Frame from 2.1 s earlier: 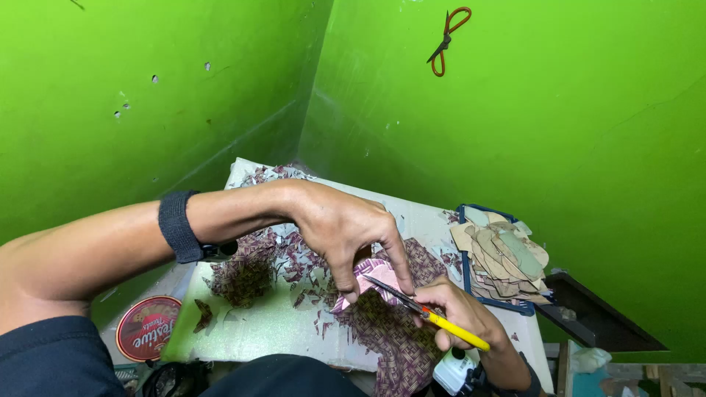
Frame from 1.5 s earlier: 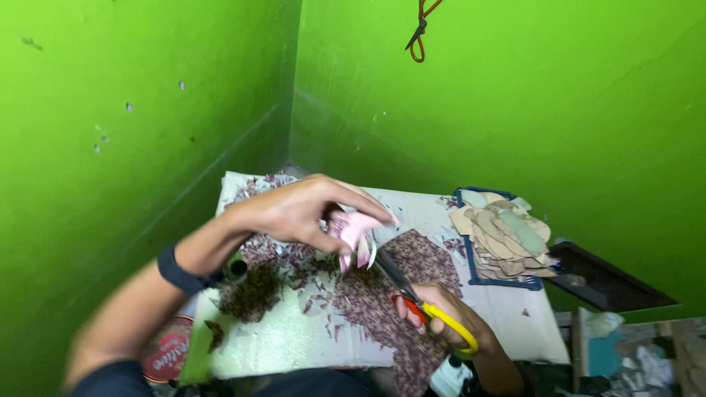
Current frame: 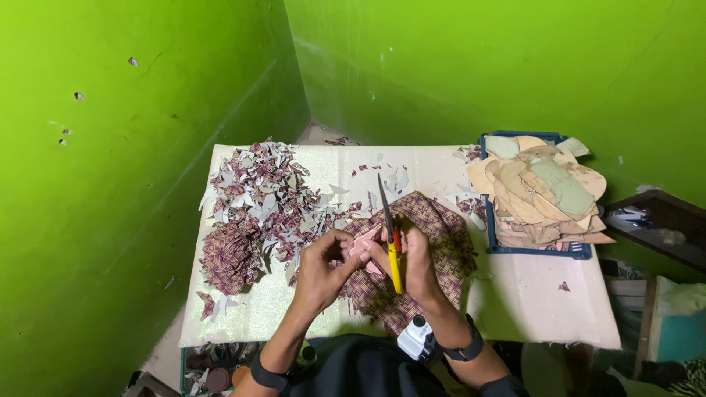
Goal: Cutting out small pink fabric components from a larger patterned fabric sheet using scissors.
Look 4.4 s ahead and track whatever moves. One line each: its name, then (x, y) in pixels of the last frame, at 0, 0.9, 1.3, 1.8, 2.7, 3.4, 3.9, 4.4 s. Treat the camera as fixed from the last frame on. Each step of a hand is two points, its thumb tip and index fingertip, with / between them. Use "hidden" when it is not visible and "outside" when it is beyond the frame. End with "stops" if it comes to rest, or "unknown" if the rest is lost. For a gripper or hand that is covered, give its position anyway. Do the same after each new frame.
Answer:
scissors with yellow and red handles: (392, 239) (406, 220) (401, 261) (404, 273) (395, 277) (379, 266) (386, 259) (386, 255)
small pink patterned fabric piece: (362, 244) (356, 223) (322, 207) (327, 214) (332, 221) (327, 219) (332, 225) (334, 225)
left hand: (367, 257)/(356, 247) (356, 233)/(355, 235) (325, 213)/(327, 216) (333, 223)/(325, 219) (331, 230)/(325, 225) (332, 224)/(320, 225) (335, 236)/(328, 232) (336, 238)/(327, 230)
right hand: (370, 245)/(383, 240) (376, 229)/(392, 227) (391, 272)/(405, 268) (399, 286)/(406, 272) (389, 288)/(402, 279) (368, 276)/(388, 269) (374, 273)/(394, 262) (372, 269)/(395, 248)

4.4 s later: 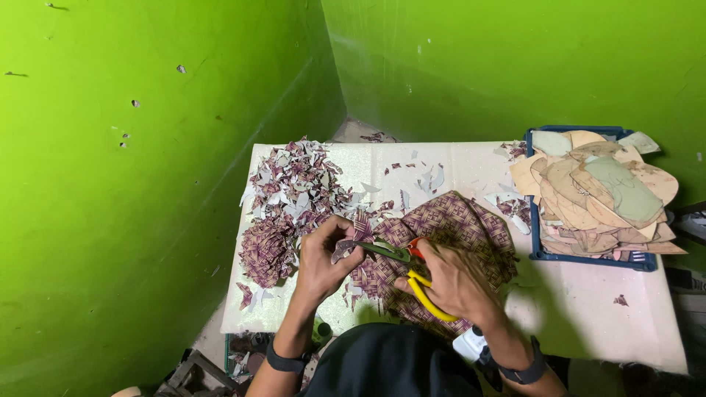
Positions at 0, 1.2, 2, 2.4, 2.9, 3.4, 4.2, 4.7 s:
scissors with yellow and red handles: (411, 266) (410, 268) (426, 245) (423, 231) (373, 243) (349, 258) (349, 259) (350, 264)
small pink patterned fabric piece: (359, 234) (362, 229) (373, 235) (354, 227) (318, 235) (307, 250) (297, 250) (301, 254)
left hand: (360, 247)/(351, 238) (373, 243)/(370, 240) (366, 236)/(364, 232) (326, 226)/(340, 228) (302, 225)/(308, 223) (293, 241)/(307, 239) (275, 246)/(267, 210) (286, 251)/(286, 222)
right hand: (396, 280)/(422, 259) (401, 285)/(422, 276) (392, 257)/(401, 238) (385, 230)/(399, 228) (339, 244)/(350, 242) (321, 258)/(329, 257) stops

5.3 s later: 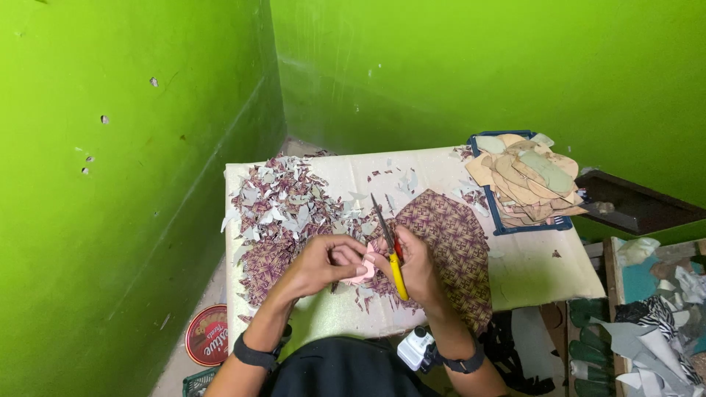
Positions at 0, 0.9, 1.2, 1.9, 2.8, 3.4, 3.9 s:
scissors with yellow and red handles: (392, 249) (392, 239) (399, 239) (402, 238) (396, 244) (414, 244) (443, 234)
small pink patterned fabric piece: (363, 266) (368, 254) (369, 257) (370, 258) (366, 249) (378, 252) (412, 242)
left hand: (363, 271)/(367, 256) (368, 266)/(365, 254) (364, 259)/(367, 248) (364, 261)/(368, 257) (365, 250)/(368, 242) (374, 255)/(376, 249) (404, 249)/(402, 244)
right hand: (369, 256)/(381, 249) (371, 245)/(380, 237) (375, 246)/(384, 240) (377, 248)/(390, 244) (375, 251)/(388, 251) (386, 259)/(401, 255) (421, 248)/(435, 244)

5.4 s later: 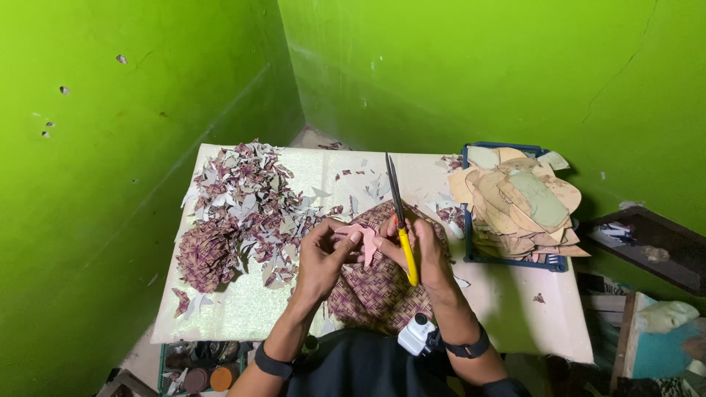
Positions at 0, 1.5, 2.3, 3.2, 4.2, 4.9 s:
scissors with yellow and red handles: (402, 224) (390, 226) (384, 240) (391, 230) (393, 261) (377, 291)
small pink patterned fabric piece: (362, 238) (353, 231) (329, 174) (343, 179) (338, 205) (301, 225)
left hand: (355, 234)/(356, 234) (362, 244)/(358, 234) (337, 179)/(330, 173) (354, 184)/(348, 179) (355, 212)/(347, 205) (315, 231)/(309, 224)
right hand: (376, 244)/(390, 234) (369, 238)/(377, 229) (380, 236)/(373, 233) (388, 237)/(375, 238) (393, 274)/(388, 283) (372, 302)/(364, 298)

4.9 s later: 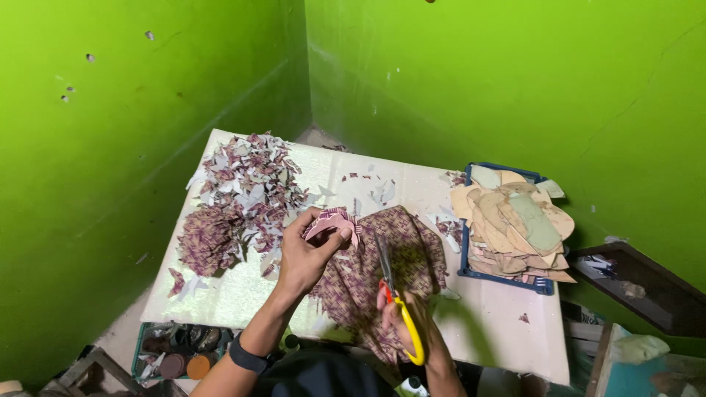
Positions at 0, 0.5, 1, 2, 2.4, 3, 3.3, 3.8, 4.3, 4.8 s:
scissors with yellow and red handles: (396, 297) (335, 285) (300, 275) (303, 262) (294, 260) (287, 268) (292, 268) (294, 272) (291, 272) (301, 273)
small pink patterned fabric piece: (332, 224) (269, 208) (257, 208) (267, 199) (264, 203) (262, 207) (265, 214) (267, 216) (267, 220) (270, 223)
left hand: (346, 232)/(340, 224) (280, 217)/(274, 211) (267, 220)/(262, 209) (273, 213)/(271, 202) (270, 214)/(269, 203) (266, 222)/(269, 207) (269, 230)/(274, 215) (271, 232)/(277, 216) (270, 238)/(277, 224) (271, 240)/(278, 222)
right hand: (395, 307)/(380, 302) (328, 288)/(332, 309) (287, 281)/(293, 292) (284, 274)/(301, 284) (278, 270)/(289, 277) (268, 274)/(286, 284) (278, 279)/(286, 286) (277, 279)/(290, 291) (274, 281)/(289, 295) (284, 280)/(297, 297)

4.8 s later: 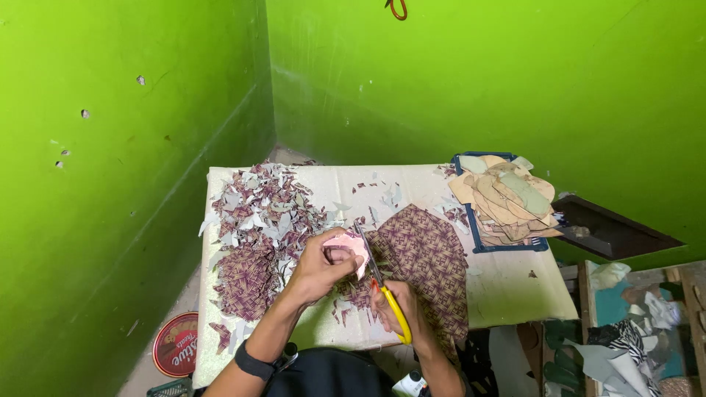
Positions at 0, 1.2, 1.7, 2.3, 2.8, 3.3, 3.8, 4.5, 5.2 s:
scissors with yellow and red handles: (382, 285) (401, 275) (424, 285) (460, 287) (476, 291) (491, 258) (478, 249) (442, 265) (445, 259)
small pink patterned fabric piece: (351, 244) (357, 283) (375, 283) (416, 263) (447, 247) (458, 221) (453, 219) (419, 247) (371, 272)
left hand: (359, 260)/(356, 242) (360, 301)/(361, 291) (381, 287)/(379, 281) (420, 268)/(411, 254) (451, 252)/(439, 240) (463, 226)/(450, 216) (457, 223)/(445, 218) (426, 255)/(419, 254) (377, 272)/(370, 273)
right hand: (377, 294)/(377, 309) (373, 285)/(386, 282) (392, 290)/(404, 290) (440, 288)/(437, 297) (453, 292)/(449, 296) (476, 269)/(470, 281) (456, 261)/(455, 269) (432, 286)/(442, 275) (375, 269)/(372, 266)

